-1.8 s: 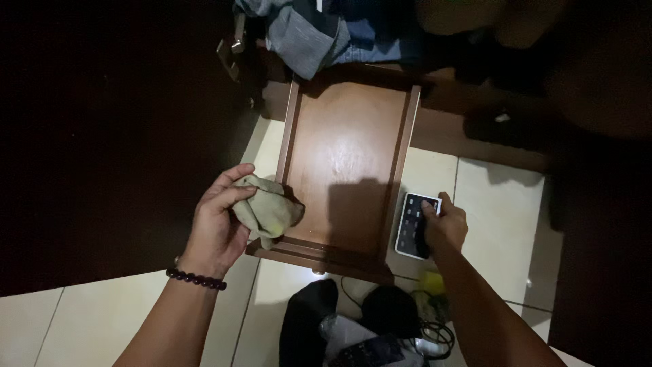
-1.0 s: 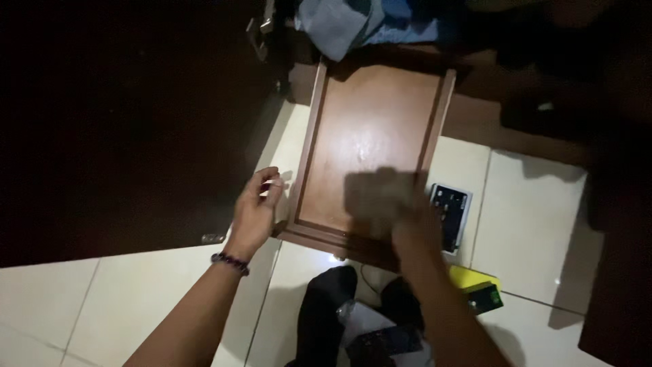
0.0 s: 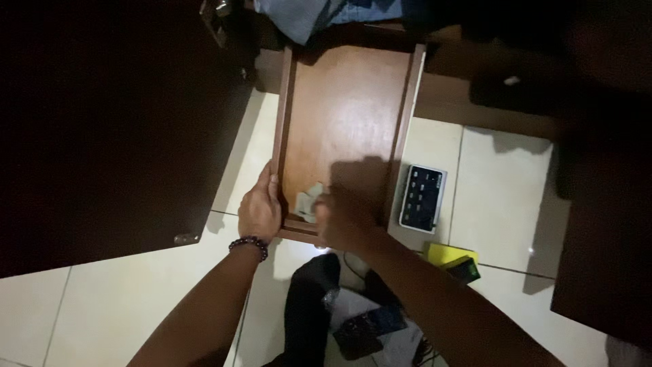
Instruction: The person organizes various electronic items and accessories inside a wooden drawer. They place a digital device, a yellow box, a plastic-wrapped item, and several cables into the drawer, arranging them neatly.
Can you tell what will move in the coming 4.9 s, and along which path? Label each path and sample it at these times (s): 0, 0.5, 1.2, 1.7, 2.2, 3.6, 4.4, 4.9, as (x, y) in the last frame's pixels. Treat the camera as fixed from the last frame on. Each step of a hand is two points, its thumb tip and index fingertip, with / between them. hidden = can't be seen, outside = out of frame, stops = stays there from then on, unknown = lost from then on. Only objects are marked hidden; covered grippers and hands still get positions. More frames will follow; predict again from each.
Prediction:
gray-green cleaning cloth: (312, 202) (297, 256) (324, 240) (427, 231) (396, 227) (419, 166) (339, 190) (301, 87)
left hand: (273, 176)/(270, 162) (279, 175)/(276, 162) (278, 175)/(273, 161) (279, 175)/(274, 161) (287, 177)/(272, 182) (286, 185)/(272, 193) (316, 170)/(326, 171) (298, 101)/(296, 110)
right hand: (322, 227)/(327, 224) (297, 225)/(301, 213) (318, 247)/(318, 236) (423, 220)/(420, 215) (390, 230)/(394, 222) (408, 167)/(403, 176) (329, 245)/(338, 220) (350, 252)/(387, 213)

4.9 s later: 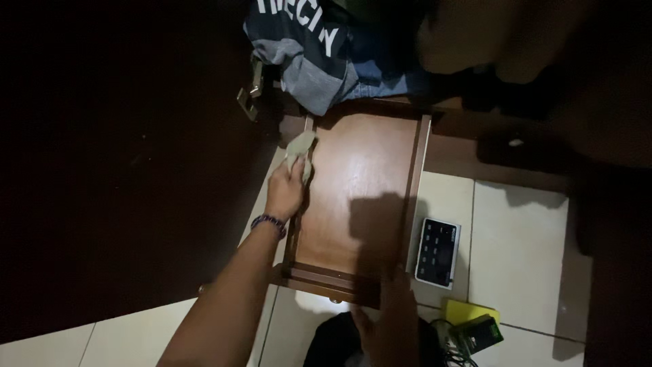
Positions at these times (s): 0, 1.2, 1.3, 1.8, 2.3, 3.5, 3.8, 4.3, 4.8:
gray-green cleaning cloth: (300, 152) (343, 313) (360, 325) (498, 349) (499, 365) stops
black and white digital effects device: (437, 253) (437, 253) (437, 253) (437, 253) (424, 239) (321, 249) stops
left hand: (300, 160)/(299, 166) (307, 278)/(316, 286) (326, 287)/(341, 297) (344, 296)/(341, 290) (330, 289)/(332, 284) (306, 271)/(297, 227) (309, 264)/(293, 227) (321, 270)/(312, 227) (312, 280)/(316, 224)
right hand: (351, 301)/(386, 262) (322, 334)/(353, 284) (335, 343)/(360, 302) (475, 346)/(535, 341) (401, 252)/(438, 254) (340, 270)/(329, 220) (335, 271)/(324, 223) (327, 276)/(322, 228) (341, 266)/(332, 224)

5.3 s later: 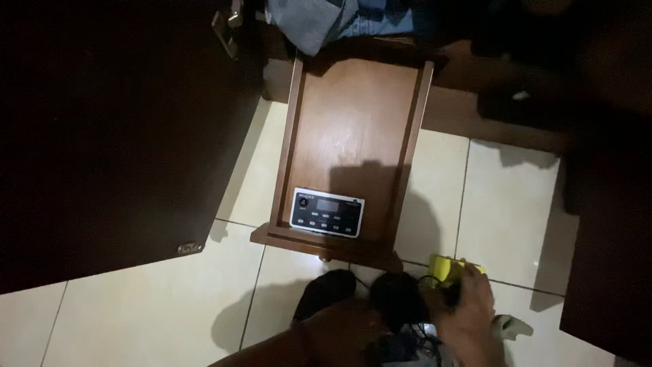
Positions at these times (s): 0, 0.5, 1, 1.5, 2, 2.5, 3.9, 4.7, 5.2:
black and white digital effects device: (327, 213) (327, 213) (339, 205) (327, 205) (335, 199) (333, 208) stops
small black and green box: (453, 290) (453, 290) (453, 290) (453, 290) (453, 290) (456, 279) (380, 217) stops
yellow box: (450, 269) (450, 269) (450, 269) (450, 269) (450, 269) (450, 269) (455, 266) (477, 226) (343, 143)
left hand: (370, 346)/(384, 325) (393, 265)/(394, 241) (382, 217)/(370, 164) (386, 210)/(383, 178) (375, 224)/(366, 187) (391, 260)/(392, 226) (377, 207)/(380, 193) (410, 225)/(404, 205) (339, 155)/(326, 142)
right hand: (424, 283)/(455, 260) (396, 222)/(423, 192) (398, 215)/(419, 181) (397, 217)/(419, 184) (411, 220)/(420, 186) (465, 302)/(458, 253) (465, 287)/(465, 262) (464, 250)/(479, 246) (438, 243)/(432, 237)

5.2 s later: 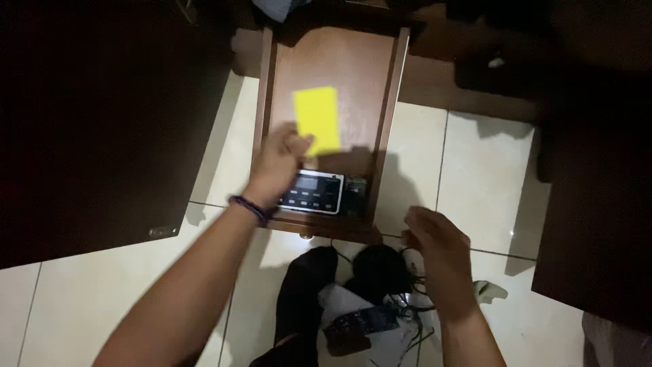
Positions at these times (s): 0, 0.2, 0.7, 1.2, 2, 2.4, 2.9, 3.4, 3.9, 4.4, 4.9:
yellow box: (317, 120) (303, 122) (361, 131) stops
plastic-wrapped white booklet: (362, 321) (362, 321) (362, 321) (362, 321) (420, 249) (389, 197) (299, 94) (316, 108) (320, 100) stops
dark photo strip: (362, 322) (362, 322) (362, 322) (362, 322) (362, 322) (362, 322) (362, 322) (401, 293) (434, 255) (331, 115) (324, 110)
left hand: (313, 134)/(301, 122) (297, 131)/(292, 121) (351, 144)/(342, 126) (369, 188)/(371, 169) (396, 265)/(403, 249) (364, 200)/(366, 183) (306, 127)/(273, 74) (314, 148)/(298, 104) (421, 247)/(422, 225) (313, 103)/(321, 94) (305, 90)/(309, 92)
right hand: (414, 219)/(409, 214) (425, 240)/(418, 234) (430, 244)/(426, 239) (381, 315)/(389, 291) (440, 256)/(436, 240) (402, 222)/(438, 196) (442, 233)/(428, 231) (415, 311)/(427, 284) (433, 249)/(423, 240) (386, 258)/(382, 261) (411, 268)/(404, 267)

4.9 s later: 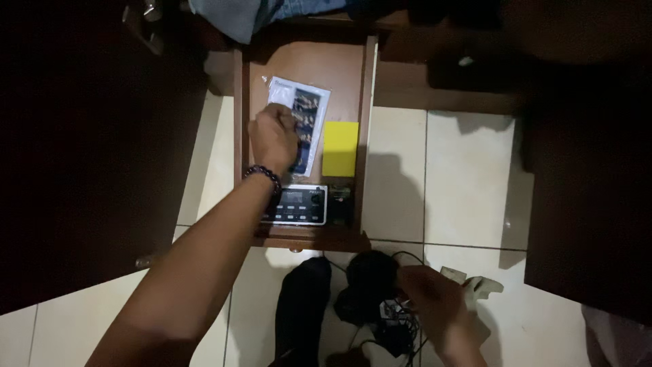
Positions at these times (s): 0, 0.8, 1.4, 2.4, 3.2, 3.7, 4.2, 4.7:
yellow box: (340, 149) (343, 155) (381, 104) (347, 156) (341, 153) stops
plastic-wrapped white booklet: (297, 122) (297, 122) (297, 122) (291, 109) (283, 128) stops
dark photo strip: (304, 131) (309, 126) (347, 139) (346, 115) stops
black power adapter with cable: (394, 337) (394, 337) (394, 337) (394, 337) (394, 337) (394, 337) (411, 302) (356, 165)
left hand: (285, 114)/(290, 115) (303, 121)/(301, 112) (335, 136)/(336, 136) (309, 145)/(270, 113) (307, 146)/(274, 121) (347, 203)/(339, 179) (372, 232)/(367, 222) (355, 132)/(363, 132)
right hand: (406, 276)/(401, 276) (345, 159)/(338, 125) (391, 86)/(393, 64) (357, 146)/(348, 118) (375, 299)/(388, 257) (416, 296)/(431, 277) (405, 312)/(414, 282) (341, 190)/(362, 127)

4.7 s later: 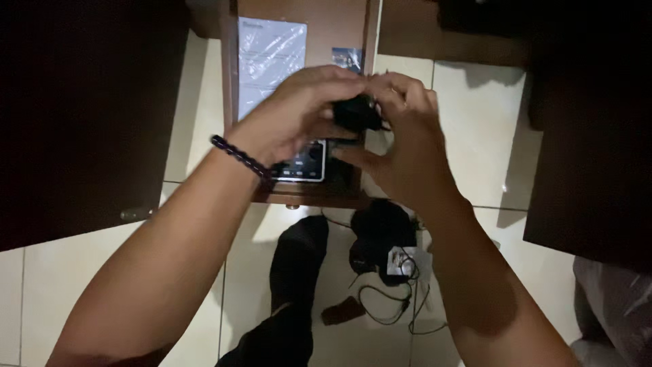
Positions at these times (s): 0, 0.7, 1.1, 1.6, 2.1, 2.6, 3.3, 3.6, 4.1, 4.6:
black power adapter with cable: (357, 112) (261, 19) (203, 16) (265, 133) (204, 42) (190, 30) outside outside (145, 24) (215, 28)
left hand: (358, 84)/(368, 86) (285, 36)/outside (225, 17)/outside (308, 157)/(316, 155) (275, 73)/(275, 71) (252, 44)/(253, 50) (182, 5)/(180, 29) (199, 23)/(197, 34) (205, 41)/(203, 51) (282, 54)/(277, 59)
right hand: (340, 151)/(366, 80) (339, 151)/(340, 144) (371, 191)/(374, 172) (367, 175)/(371, 166) (330, 110)/(321, 82) (305, 115)/(299, 105) (470, 99)/(462, 105) (607, 133)/(578, 140) (591, 188)/(577, 184) (459, 204)/(491, 192)

